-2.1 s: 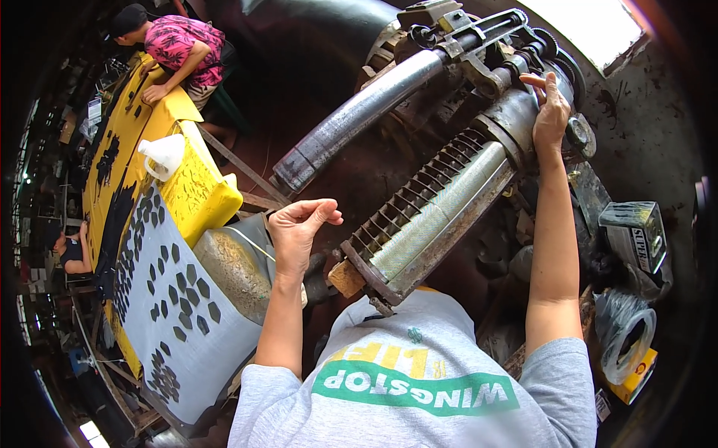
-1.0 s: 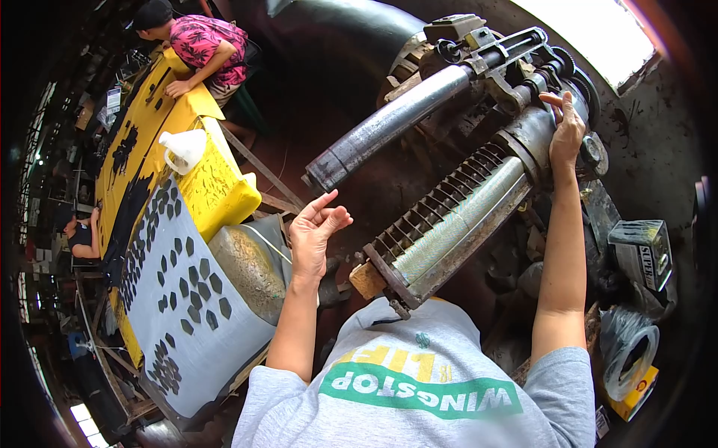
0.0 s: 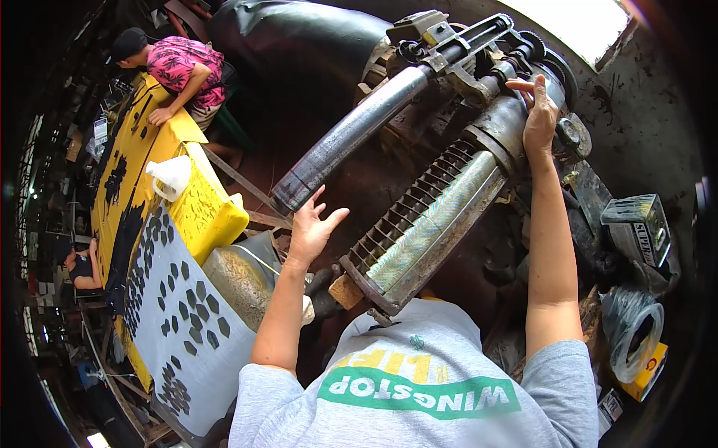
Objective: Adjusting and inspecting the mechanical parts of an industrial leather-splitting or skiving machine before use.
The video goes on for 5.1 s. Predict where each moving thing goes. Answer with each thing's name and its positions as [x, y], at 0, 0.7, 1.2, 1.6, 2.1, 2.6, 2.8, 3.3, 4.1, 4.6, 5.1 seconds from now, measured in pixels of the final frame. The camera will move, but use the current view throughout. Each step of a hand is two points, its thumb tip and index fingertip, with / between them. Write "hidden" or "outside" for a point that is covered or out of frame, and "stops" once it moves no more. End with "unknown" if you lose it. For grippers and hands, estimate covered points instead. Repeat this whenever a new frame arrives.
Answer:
left hand: [341, 201]/[334, 184] [333, 184]/[351, 195] [405, 232]/[380, 204] [404, 229]/[381, 199] [401, 231]/[386, 201] [405, 224]/[388, 201] [397, 219]/[388, 198] [392, 223]/[391, 194] [374, 200]/[387, 200] [378, 220]/[390, 205] [381, 224]/[402, 201]

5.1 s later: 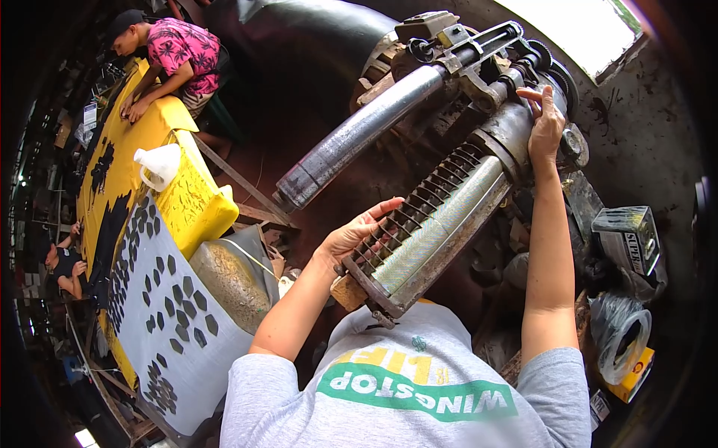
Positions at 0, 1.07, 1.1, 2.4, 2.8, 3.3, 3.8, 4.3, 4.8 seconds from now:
left hand: [383, 224]/[402, 201] [388, 223]/[392, 187] [388, 224]/[392, 187] [392, 227]/[390, 201] [394, 226]/[389, 203] [362, 217]/[367, 201] [343, 234]/[343, 214] [311, 246]/[307, 230] [314, 246]/[315, 248]
right hand: [554, 90]/[521, 92] [555, 89]/[525, 92] [555, 89]/[526, 92] [556, 90]/[536, 93] stops

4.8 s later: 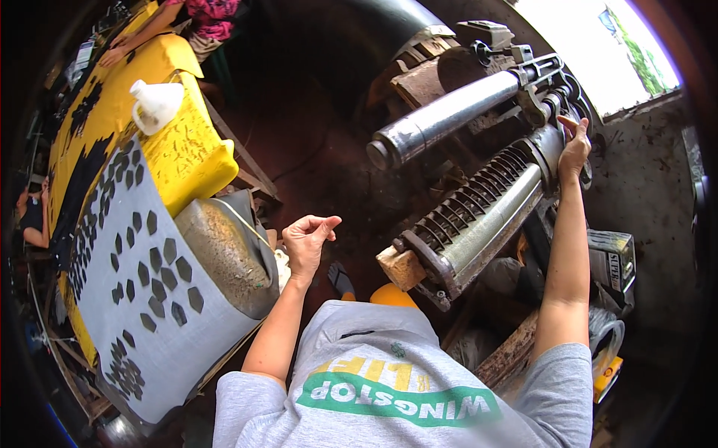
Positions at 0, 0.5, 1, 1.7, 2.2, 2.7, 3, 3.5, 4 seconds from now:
left hand: [335, 218]/[334, 221] [354, 191]/[356, 207] [361, 183]/[364, 197] [376, 195]/[395, 202] [366, 188]/[387, 197] [355, 196]/[370, 203] [349, 205]/[366, 209] [337, 214]/[352, 220] [337, 216]/[349, 223]
right hand: [588, 122]/[561, 117] [593, 126]/[564, 121] [596, 130]/[568, 124] [601, 133]/[568, 123] [599, 130]/[565, 120] [596, 127]/[562, 118] stops

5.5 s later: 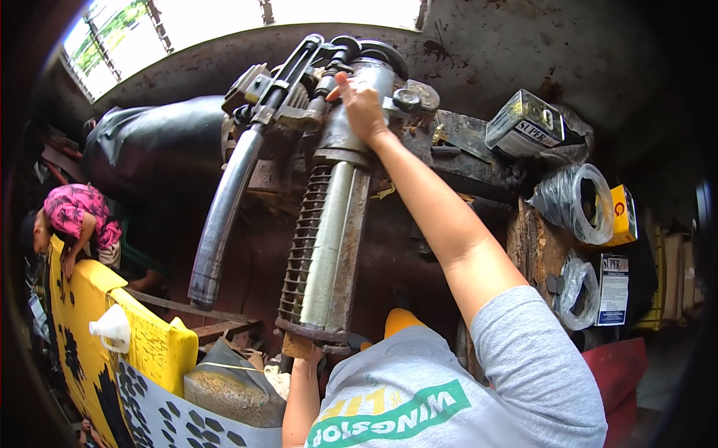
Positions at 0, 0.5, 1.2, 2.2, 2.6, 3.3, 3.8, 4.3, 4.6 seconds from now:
flat metal scraper blade with a brown lump on one end: [462, 146] [462, 146] [448, 150] [482, 132] [471, 135] [471, 139] [469, 140] [463, 148] [447, 155]
left hand: [307, 318]/[313, 302] [341, 285]/[346, 291] [377, 242]/[387, 254] [387, 215]/[413, 216] [388, 206]/[427, 196] [384, 210]/[430, 198] [391, 213]/[425, 195] [408, 209]/[431, 194] [419, 212]/[439, 194]
right hand: [340, 74]/[331, 97] [364, 71]/[337, 90] [458, 155]/[456, 144] [479, 133]/[474, 126] [483, 131]/[458, 121] [480, 128]/[463, 123] [481, 126]/[462, 121] [467, 143]/[451, 132] [450, 152]/[436, 145]

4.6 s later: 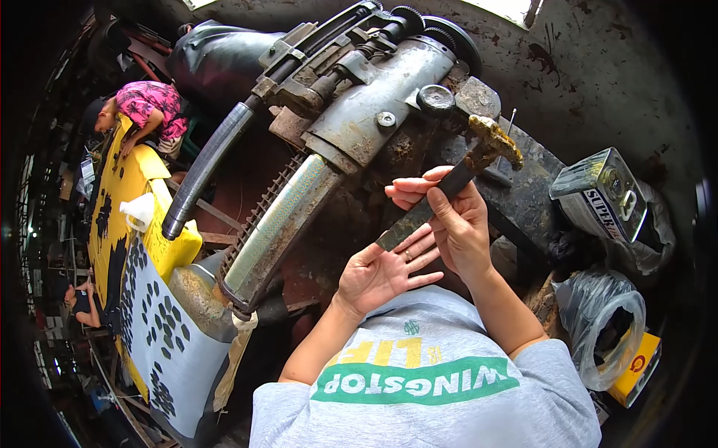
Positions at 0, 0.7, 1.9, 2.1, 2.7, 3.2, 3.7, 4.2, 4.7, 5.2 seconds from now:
flat metal scraper blade with a brown lump on one end: [449, 187] [449, 185] [497, 172] [522, 173] [418, 210] [278, 266] [280, 269] [280, 279] [285, 265] [280, 274]
left hand: [383, 236]/[428, 225] [388, 238]/[436, 232] [378, 235]/[387, 227] [366, 242]/[373, 239] [315, 272]/[318, 284] [287, 302]/[291, 299] [248, 311]/[249, 305] [238, 310]/[237, 304] [228, 309]/[225, 304] [221, 305]/[220, 299]
right hand: [441, 187]/[429, 171] [451, 180]/[440, 167] [513, 160]/[496, 142] [547, 161]/[526, 141] [438, 207]/[410, 176] [282, 266]/[262, 264] [287, 268]/[270, 264] [286, 282]/[272, 274] [300, 262]/[283, 256] [291, 276]/[278, 268]

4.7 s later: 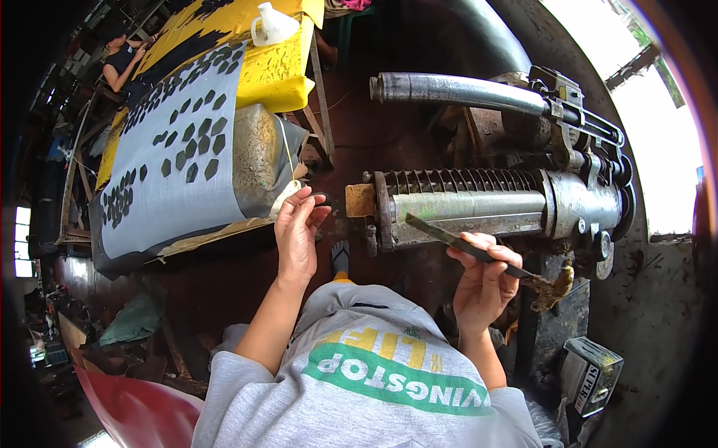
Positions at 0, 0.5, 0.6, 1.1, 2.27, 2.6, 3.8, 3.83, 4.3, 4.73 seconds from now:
flat metal scraper blade with a brown lump on one end: [485, 256] [473, 259] [473, 258] [482, 255] [489, 249] [502, 253] [479, 254] [479, 254] [482, 254] [484, 257]
left hand: [311, 200]/[310, 192] [318, 194]/[319, 186] [317, 195]/[319, 186] [318, 190]/[321, 181] [396, 215]/[395, 205] [396, 222]/[406, 205] [370, 209]/[379, 186] [370, 211]/[380, 188] [392, 240]/[401, 221] [398, 234]/[398, 223]
right hand: [506, 271]/[491, 248] [487, 273]/[474, 251] [486, 273]/[473, 251] [501, 269]/[484, 250] [518, 266]/[504, 244] [538, 274]/[527, 245] [496, 270]/[481, 249] [497, 267]/[482, 247] [504, 266]/[490, 246] [506, 269]/[492, 249]

